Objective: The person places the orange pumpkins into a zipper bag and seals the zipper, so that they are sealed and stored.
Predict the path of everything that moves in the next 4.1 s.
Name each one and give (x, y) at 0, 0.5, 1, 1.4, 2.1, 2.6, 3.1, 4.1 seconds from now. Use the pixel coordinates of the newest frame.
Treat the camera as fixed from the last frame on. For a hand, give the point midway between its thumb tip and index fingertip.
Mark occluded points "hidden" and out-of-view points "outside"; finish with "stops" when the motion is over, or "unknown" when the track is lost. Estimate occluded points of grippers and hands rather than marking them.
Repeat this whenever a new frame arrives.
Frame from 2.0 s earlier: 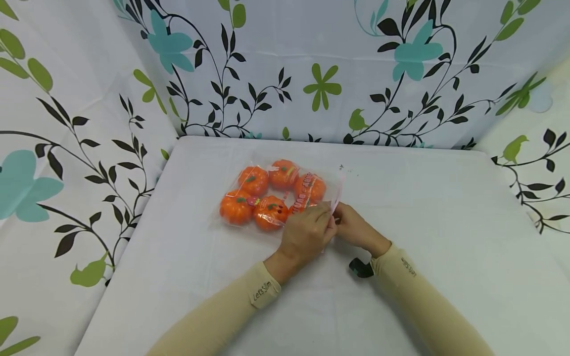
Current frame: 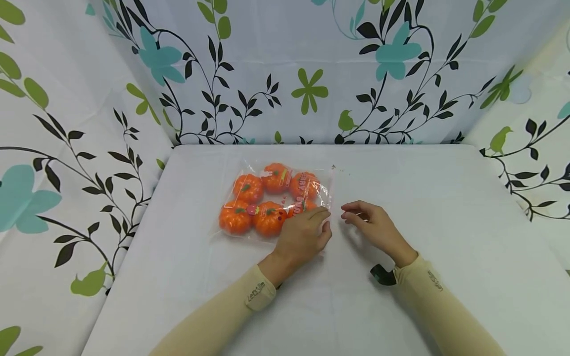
left hand: (323, 218) (312, 220) (310, 245) (312, 253) (319, 256) (316, 248) (317, 247) unknown
right hand: (338, 213) (332, 239) (324, 247) (318, 248) (320, 250) (321, 247) (321, 233) unknown

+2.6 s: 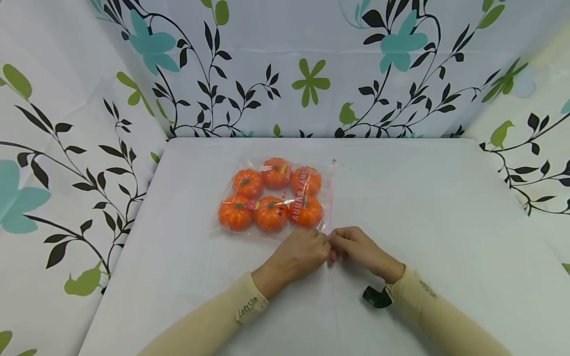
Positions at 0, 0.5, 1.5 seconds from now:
right hand: (324, 244) (324, 229) unknown

